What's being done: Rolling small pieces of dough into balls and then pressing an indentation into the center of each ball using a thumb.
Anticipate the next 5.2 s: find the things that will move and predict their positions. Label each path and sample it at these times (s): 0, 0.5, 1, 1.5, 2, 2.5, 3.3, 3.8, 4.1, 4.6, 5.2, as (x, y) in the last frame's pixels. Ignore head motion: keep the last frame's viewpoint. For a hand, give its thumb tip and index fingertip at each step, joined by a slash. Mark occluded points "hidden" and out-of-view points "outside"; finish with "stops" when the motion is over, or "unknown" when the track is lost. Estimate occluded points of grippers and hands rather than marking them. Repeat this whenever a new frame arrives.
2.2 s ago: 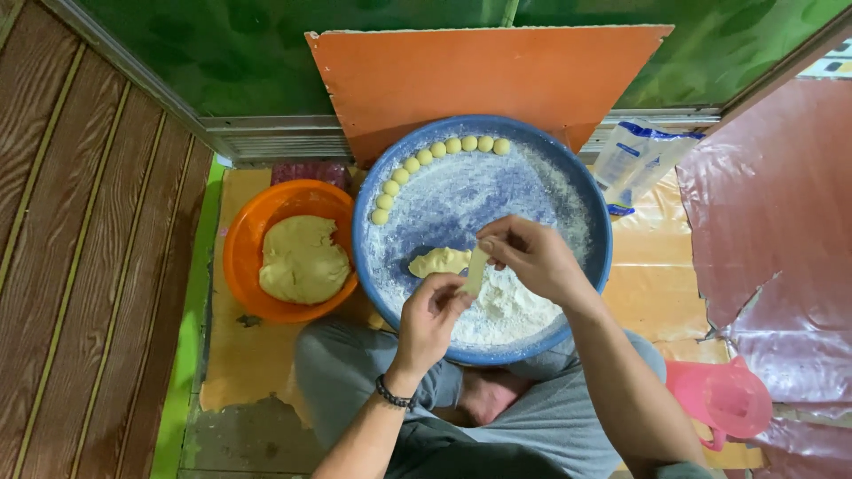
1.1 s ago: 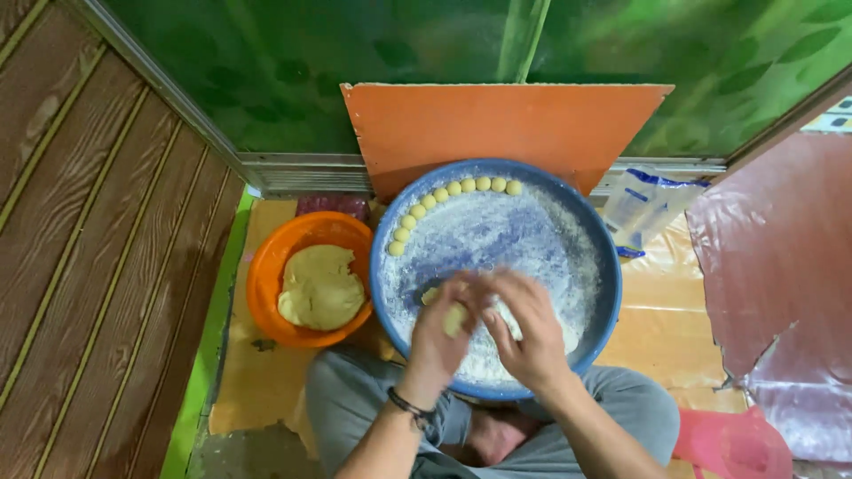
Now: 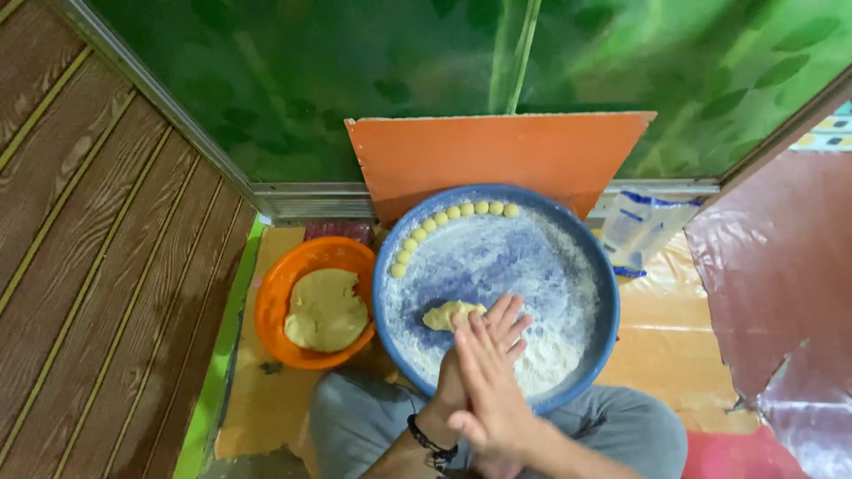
left hand: (454, 335)/(488, 288) (475, 392)/(498, 307) (461, 396)/(479, 319) (460, 361)/(483, 301) (453, 385)/(481, 309) (465, 394)/(482, 308) (435, 378)/(475, 302) (444, 381)/(489, 301) (465, 348)/(500, 305) (456, 340)/(487, 295) (484, 345)/(504, 311)
right hand: (455, 412)/(456, 329) (484, 346)/(498, 270) (472, 365)/(479, 285) (461, 361)/(473, 284) (456, 379)/(455, 306) (455, 370)/(473, 294) (460, 393)/(462, 318) (470, 356)/(481, 285) (447, 356)/(446, 292) (448, 380)/(448, 301) (466, 345)/(470, 274)

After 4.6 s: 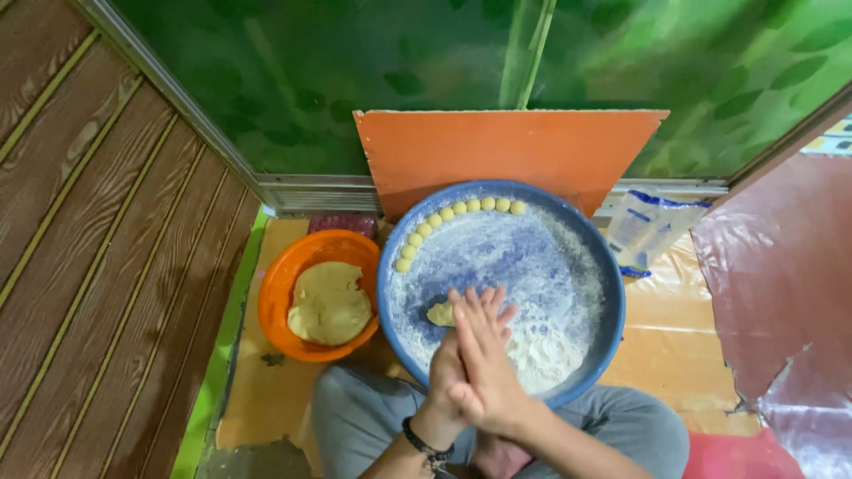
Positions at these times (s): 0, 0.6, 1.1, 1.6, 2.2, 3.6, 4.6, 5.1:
left hand: (461, 342)/(492, 299) (487, 348)/(507, 316) (492, 366)/(500, 326) (477, 336)/(497, 301) (458, 326)/(491, 295) (473, 338)/(496, 304) (488, 360)/(512, 334) (437, 396)/(442, 323)
right hand: (452, 381)/(454, 303) (470, 347)/(475, 277) (463, 359)/(467, 287) (470, 344)/(477, 278) (468, 356)/(476, 288) (470, 343)/(477, 280) (460, 350)/(472, 287) (451, 354)/(461, 289)

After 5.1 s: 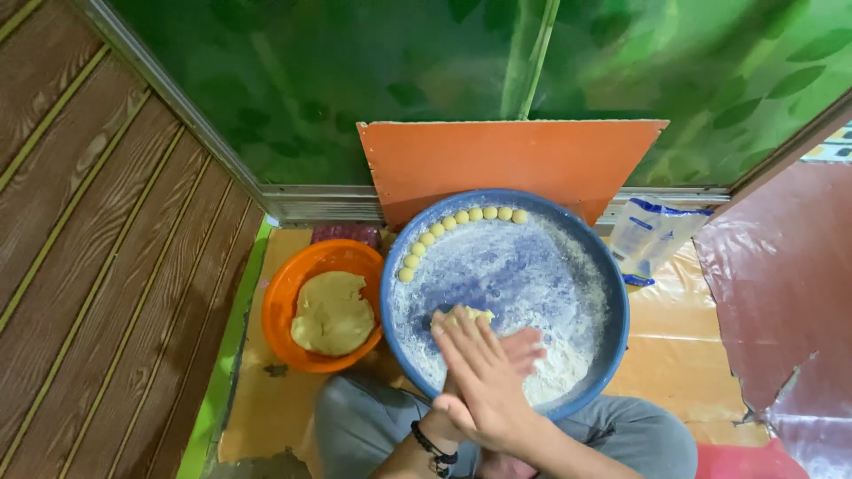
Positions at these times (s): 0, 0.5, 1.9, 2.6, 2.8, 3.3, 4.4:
small yellow dough ball: hidden hidden (460, 300) (470, 321) (458, 321) (464, 319) (459, 328)
left hand: (439, 397)/(444, 324) (461, 342)/(493, 307) (447, 285)/(466, 269) (455, 298)/(481, 277) (447, 294)/(468, 272) (456, 291)/(472, 267) (434, 286)/(476, 258)
right hand: (454, 355)/(463, 290) (460, 350)/(472, 288) (495, 317)/(497, 286) (471, 330)/(473, 305) (456, 343)/(460, 302) (462, 332)/(465, 302) (465, 366)/(457, 299)

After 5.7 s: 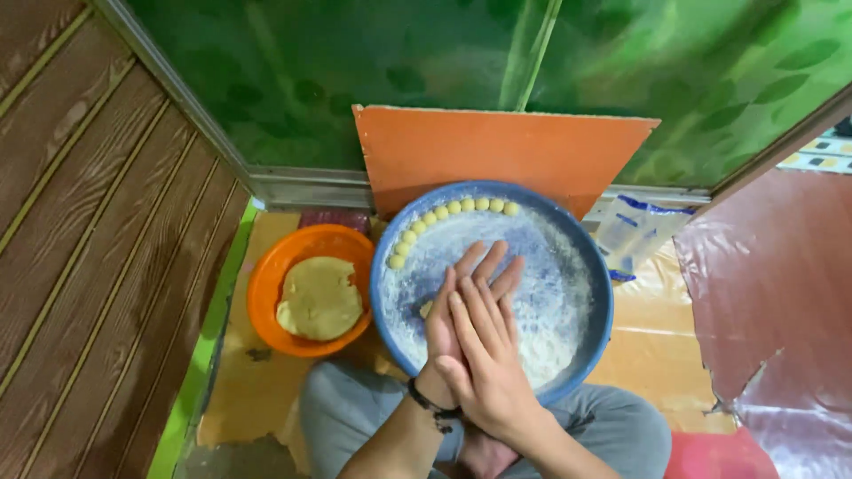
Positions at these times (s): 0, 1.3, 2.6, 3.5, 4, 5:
left hand: (447, 276)/(481, 244) (451, 274)/(467, 243) (444, 265)/(478, 241) (435, 265)/(469, 242) (436, 267)/(478, 246) (430, 263)/(484, 251)
right hand: (436, 358)/(450, 298) (479, 330)/(494, 277) (461, 321)/(481, 271) (440, 355)/(441, 298) (448, 329)/(443, 295) (457, 336)/(455, 294)

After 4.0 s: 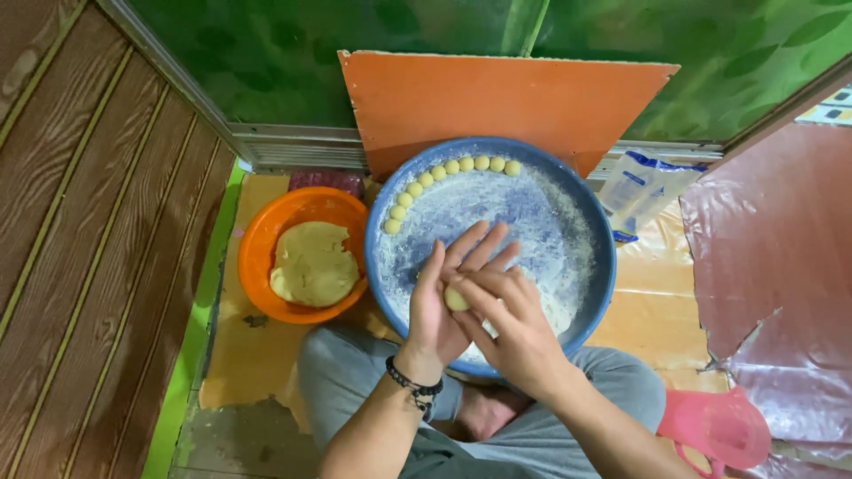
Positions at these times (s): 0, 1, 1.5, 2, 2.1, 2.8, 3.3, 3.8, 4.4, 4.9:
left hand: (439, 242)/(484, 219) (432, 238)/(491, 224) (440, 232)/(509, 232) (432, 231)/(497, 220) (431, 233)/(497, 222) (435, 241)/(480, 220) (421, 242)/(461, 218) (428, 236)/(477, 222) (440, 244)/(452, 212) (441, 248)/(479, 226)
right hand: (451, 309)/(446, 273) (461, 317)/(459, 272) (475, 326)/(456, 277) (472, 326)/(457, 267) (473, 321)/(456, 282) (463, 299)/(453, 263) (466, 329)/(471, 316) (464, 322)/(457, 261) (460, 316)/(451, 268) (461, 295)/(456, 257)

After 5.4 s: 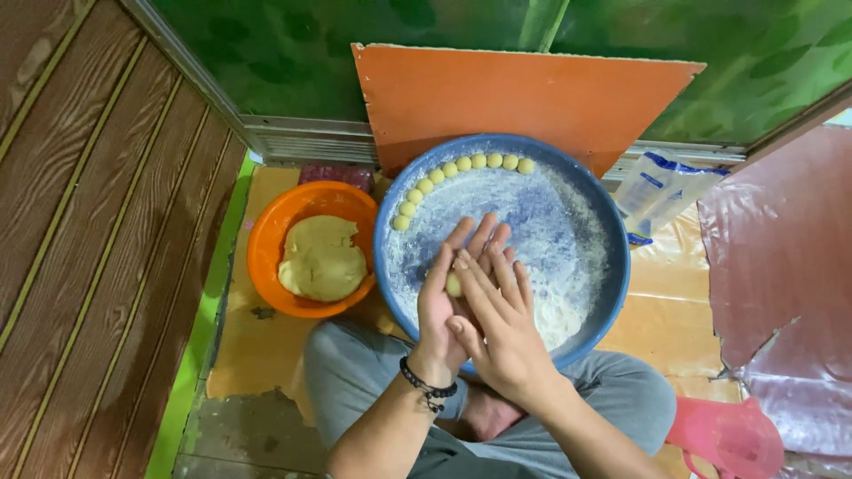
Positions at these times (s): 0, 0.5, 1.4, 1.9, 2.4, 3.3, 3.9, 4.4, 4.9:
left hand: (443, 248)/(472, 217) (430, 251)/(469, 213) (403, 249)/(439, 213) (420, 248)/(460, 211) (453, 268)/(444, 216) (430, 244)/(474, 217) (444, 239)/(494, 220) (421, 244)/(461, 214) (439, 250)/(451, 209)
right hand: (447, 322)/(456, 266) (459, 308)/(466, 264) (451, 332)/(482, 265) (457, 313)/(460, 260) (467, 329)/(505, 263) (448, 344)/(453, 279) (463, 311)/(454, 283) (446, 338)/(464, 274) (464, 334)/(491, 268)

